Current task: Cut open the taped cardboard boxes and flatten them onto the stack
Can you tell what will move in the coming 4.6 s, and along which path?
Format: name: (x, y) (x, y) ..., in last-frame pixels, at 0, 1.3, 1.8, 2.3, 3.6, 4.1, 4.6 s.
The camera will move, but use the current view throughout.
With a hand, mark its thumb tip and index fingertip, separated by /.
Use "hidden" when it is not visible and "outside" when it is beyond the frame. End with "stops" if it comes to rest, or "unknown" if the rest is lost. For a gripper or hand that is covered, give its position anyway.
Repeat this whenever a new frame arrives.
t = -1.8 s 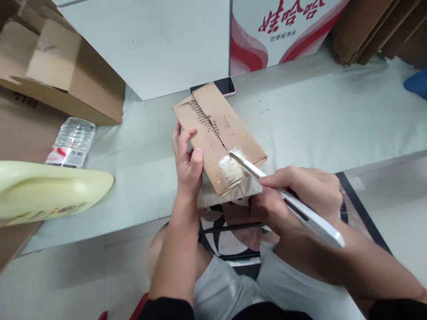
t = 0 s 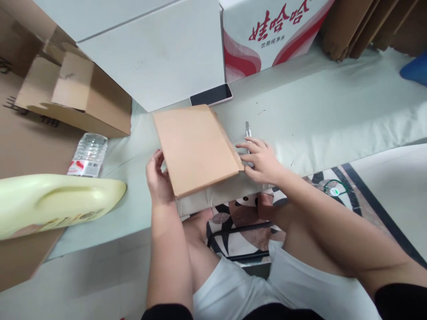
small brown cardboard box with torn seam: (197, 149) (214, 143) (209, 163) (199, 137) outside outside outside
left hand: (150, 157)/(166, 153) (162, 166)/(169, 147) unknown
right hand: (243, 166)/(234, 162) (270, 135)/(255, 134) (268, 141)/(258, 142) (276, 130)/(266, 133) outside (372, 43)/(394, 18) (379, 11)/(388, 17)

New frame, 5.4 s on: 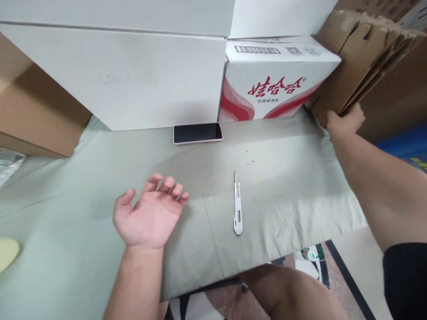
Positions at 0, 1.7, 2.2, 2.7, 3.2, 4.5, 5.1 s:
small brown cardboard box with torn seam: (377, 76) (370, 198) stops
small brown cardboard box with tape patches: (37, 111) (37, 111) (37, 111) (37, 111) (32, 106) (173, 208) (180, 206)
left hand: (131, 185)/(152, 183) outside outside/(49, 265) outside outside outside (62, 233)/(63, 204)

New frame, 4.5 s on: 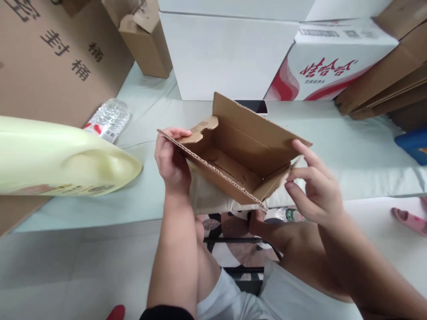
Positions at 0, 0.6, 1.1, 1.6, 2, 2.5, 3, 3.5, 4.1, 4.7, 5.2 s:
white utility knife: (238, 177) (238, 177) (238, 177) (238, 177) (238, 177) (238, 177) (284, 157) outside (396, 197) (349, 205) (340, 205)
small brown cardboard box with tape patches: (234, 153) (246, 152) (256, 161) (254, 127) (280, 131) (270, 151) (263, 154) stops
left hand: (162, 134)/(181, 135) (208, 133)/(193, 125) (220, 143)/(227, 134) (193, 136)/(205, 137) (238, 147)/(244, 162) (234, 154)/(230, 130) (246, 155)/(244, 143) (245, 155)/(246, 143) stops
right hand: (285, 181)/(279, 182) (281, 183)/(282, 164) (288, 194)/(284, 175) (310, 181)/(292, 148) (304, 179)/(303, 152) (292, 185)/(273, 164) (276, 165)/(275, 151) (362, 183)/(355, 179) (326, 186)/(318, 189) (295, 187)/(291, 183) (293, 185)/(288, 185)

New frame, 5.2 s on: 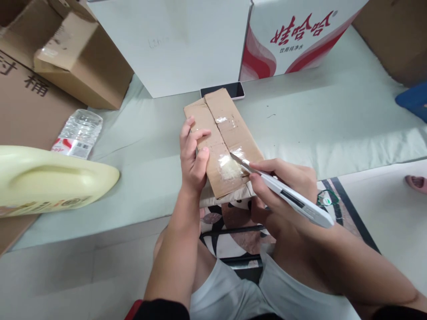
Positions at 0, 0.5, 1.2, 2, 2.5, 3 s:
white utility knife: (286, 192) (302, 198) (277, 160) (259, 133) stops
small brown cardboard box with tape patches: (224, 144) (225, 144) (225, 142) (213, 132) (224, 128) (194, 120)
left hand: (206, 150)/(210, 135) (206, 151)/(210, 135) (202, 148)/(200, 124) (177, 141)/(179, 122) (227, 186)/(204, 127) (148, 137)/(162, 129)
right hand: (253, 174)/(249, 174) (262, 178)/(259, 180) unknown

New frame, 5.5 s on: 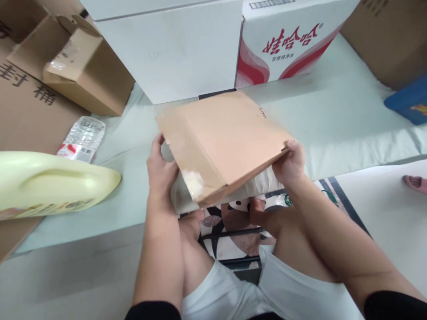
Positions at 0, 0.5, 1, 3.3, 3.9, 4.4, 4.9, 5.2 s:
small brown cardboard box with tape patches: (223, 144) (217, 153) (191, 149) (337, 51) stops
small brown cardboard box with exposed corrugation: (87, 71) (87, 71) (87, 71) (87, 71) (87, 71) (87, 71) (86, 78) (96, 73)
right hand: (284, 140)/(273, 140) (289, 142)/(283, 154) (291, 131)/(280, 133) (347, 31)/(330, 29) unknown

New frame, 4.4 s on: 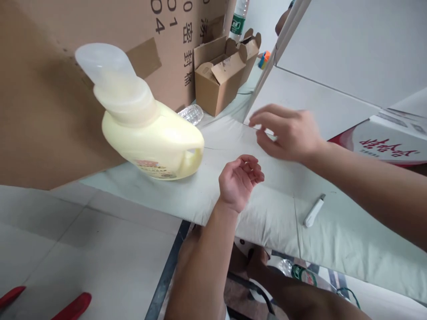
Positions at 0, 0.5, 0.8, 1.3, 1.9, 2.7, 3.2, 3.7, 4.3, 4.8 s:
small brown cardboard box with exposed corrugation: (219, 78) (216, 78) (223, 78) (287, 167) (276, 186) (261, 169) (266, 163) (311, 185) (304, 175) (299, 180)
left hand: (241, 160)/(253, 161) (236, 158)/(248, 162) (232, 158)/(244, 162) (230, 162)/(228, 154) (275, 168)/(267, 145) (263, 164)/(269, 153) (286, 163)/(280, 153) (292, 181)/(281, 186) (288, 184)/(282, 192) (292, 177)/(283, 162)
right hand: (258, 134)/(249, 130) (220, 103)/(214, 89) (217, 103)/(222, 81) (324, 190)/(338, 173) (334, 222)/(327, 204) (339, 221)/(320, 199) (326, 230)/(315, 194) (347, 241)/(367, 216) (359, 222)/(351, 194) (359, 225)/(336, 192)

